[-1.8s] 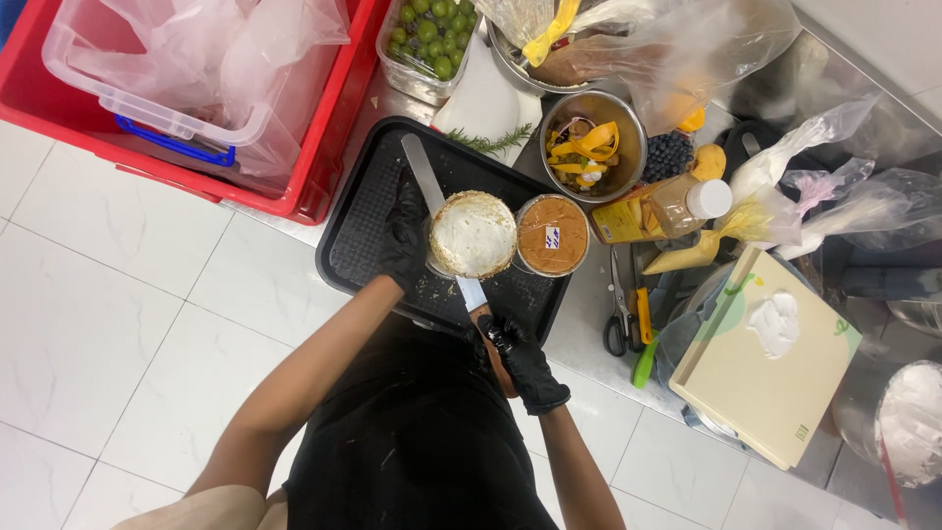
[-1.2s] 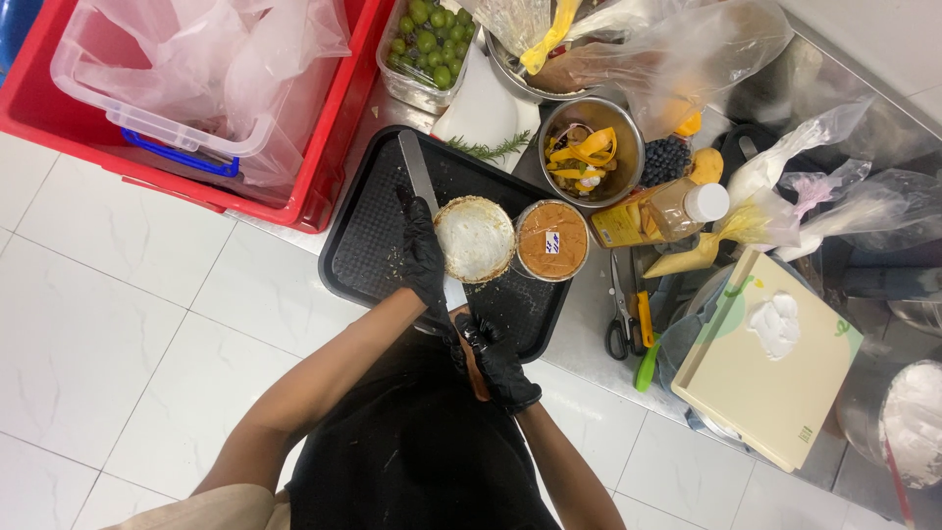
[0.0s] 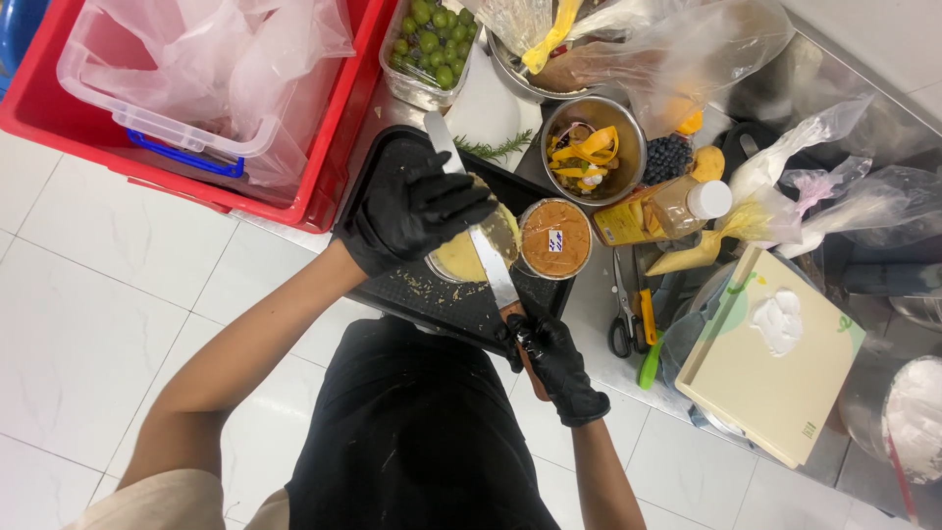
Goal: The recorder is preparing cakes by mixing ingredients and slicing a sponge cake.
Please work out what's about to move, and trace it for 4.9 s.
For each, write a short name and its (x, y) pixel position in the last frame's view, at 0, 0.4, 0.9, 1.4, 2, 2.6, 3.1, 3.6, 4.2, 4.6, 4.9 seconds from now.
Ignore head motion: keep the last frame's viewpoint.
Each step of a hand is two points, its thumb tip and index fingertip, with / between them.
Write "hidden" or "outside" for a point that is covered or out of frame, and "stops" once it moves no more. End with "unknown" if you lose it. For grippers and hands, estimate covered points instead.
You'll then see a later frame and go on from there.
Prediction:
long serrated knife with wooden handle: (489, 258) (519, 317) (545, 302) (515, 305) (521, 291) (517, 292) (528, 288) (519, 281) (512, 279) (510, 296) (495, 261)
round yellow sponge cake: (474, 243) (474, 243) (474, 243) (467, 225) (455, 229) (466, 238) (464, 239) (468, 232) (468, 239) (468, 236) (464, 229)
thin cake slice with white paper lining: (452, 203) (402, 154) (398, 198) (391, 195) stops
left hand: (452, 218)/(491, 203) (389, 198)/(392, 169) (424, 240)/(423, 183) (496, 263)/(468, 179) (408, 195)/(450, 198) (421, 209)/(414, 185) (432, 211)/(427, 173) (483, 255)/(491, 194) (489, 256)/(490, 194) (486, 236)/(486, 182) (484, 235)/(478, 178)
right hand: (514, 322)/(509, 296) (571, 397)/(556, 358) (558, 386)/(562, 363) (521, 376)/(523, 355) (532, 354)/(526, 329) (521, 346)/(512, 343) (536, 340)/(522, 332) (532, 332)/(512, 338) (529, 331)/(512, 338) (525, 345)/(510, 348) (510, 313)/(496, 318)

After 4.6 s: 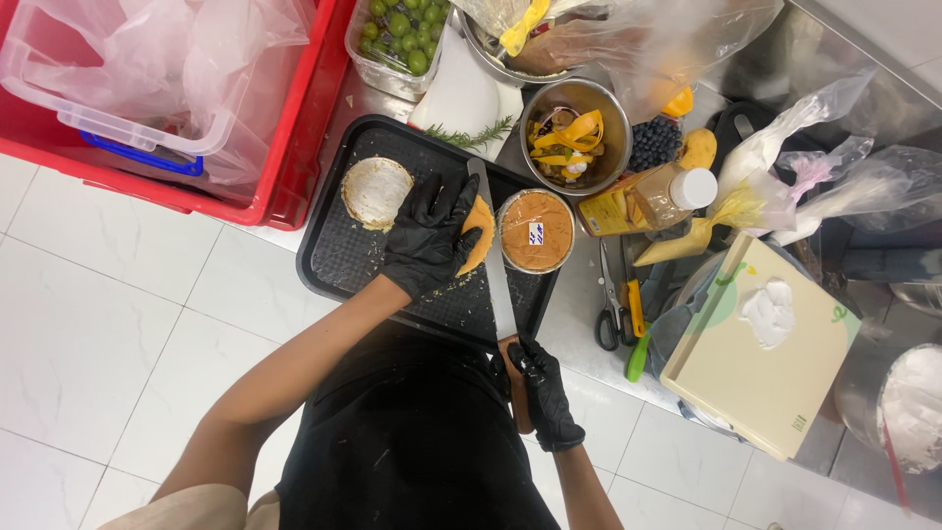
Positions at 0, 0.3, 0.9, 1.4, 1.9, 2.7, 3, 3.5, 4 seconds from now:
long serrated knife with wooden handle: (500, 294) (485, 259) (479, 275) (477, 273) (472, 270) (454, 265) (462, 288) (457, 289) (451, 282)
left hand: (473, 234)/(471, 180) (471, 234)/(462, 175) (470, 219)/(449, 167) (438, 195)/(424, 160) (429, 194)/(432, 190) (420, 206)/(426, 192) (423, 210)/(428, 201) (424, 213)/(427, 202) (412, 199)/(386, 172)
right hand: (515, 344)/(502, 347) (501, 311)/(487, 317) (494, 329)/(487, 327) (493, 327)/(486, 317) (487, 324)/(483, 315) (470, 318)/(464, 312) (482, 341)/(474, 328) (478, 342)/(470, 342) (475, 337)/(469, 326)

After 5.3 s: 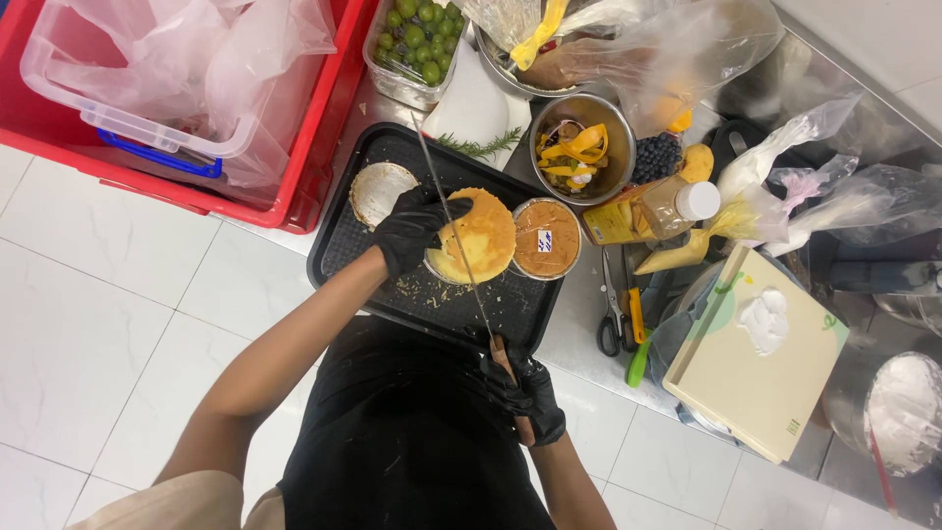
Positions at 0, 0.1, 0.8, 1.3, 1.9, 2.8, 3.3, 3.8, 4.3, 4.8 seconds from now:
long serrated knife with wooden handle: (473, 280) (491, 277) (530, 301) (516, 290) (509, 297) (483, 271) (470, 258) (471, 261) (474, 272) (437, 236)
round yellow sponge cake: (469, 241) (469, 241) (469, 241) (470, 239) (464, 232) (460, 224) (459, 220) (461, 224) stops
thin golden-brown cake crust slice: (475, 233) (477, 231) (399, 207) (394, 213) stops
left hand: (465, 204)/(461, 203) (473, 216)/(468, 198) (382, 195)/(381, 185) (496, 250)/(509, 201) (491, 233)/(491, 184) (490, 223)/(487, 175) (498, 222)/(478, 165) (447, 192)/(452, 188) (442, 193)/(445, 191) (434, 197)/(443, 196)
right hand: (500, 348)/(492, 339) (526, 349)/(496, 335) (538, 351)/(525, 337) (520, 341)/(506, 335) (516, 350)/(503, 348) (495, 321)/(486, 311) (480, 305)/(472, 298) (481, 305)/(474, 297) (487, 322)/(478, 319) (448, 294)/(437, 282)

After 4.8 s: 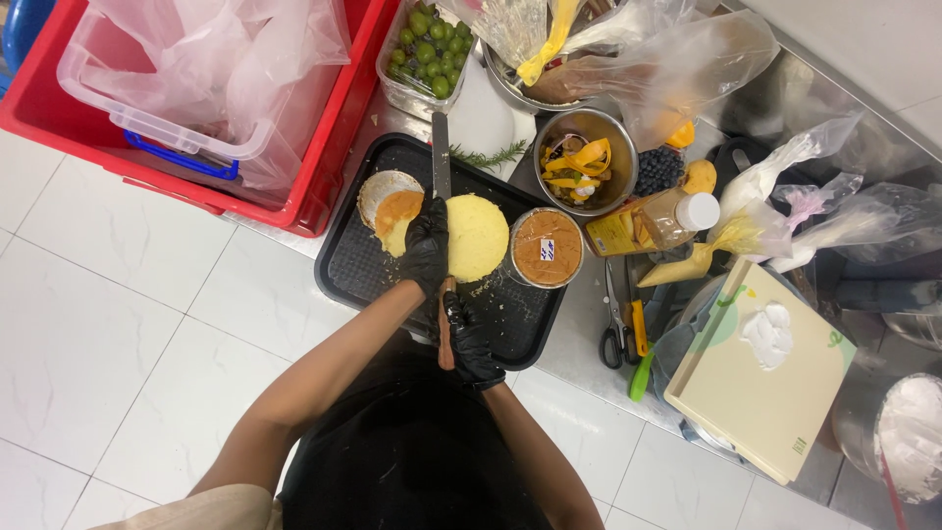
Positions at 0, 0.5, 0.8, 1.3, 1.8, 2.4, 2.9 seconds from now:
long serrated knife with wooden handle: (443, 243) (442, 242) (444, 250) (446, 255) (441, 268) (402, 241) (406, 227)
round yellow sponge cake: (468, 237) (473, 241) (477, 246) (480, 249) (482, 253) stops
left hand: (441, 205)/(451, 204) (420, 201)/(455, 198) (426, 207)/(466, 205) (436, 209)/(422, 185) (376, 218)/(403, 205) (351, 254)/(371, 245) (464, 237)/(462, 209)
right hand: (454, 301)/(443, 290) (460, 312)/(459, 297) (460, 318)/(455, 306) (464, 327)/(458, 316) (469, 320)/(460, 309) (406, 288)/(400, 281) (509, 325)/(515, 309)

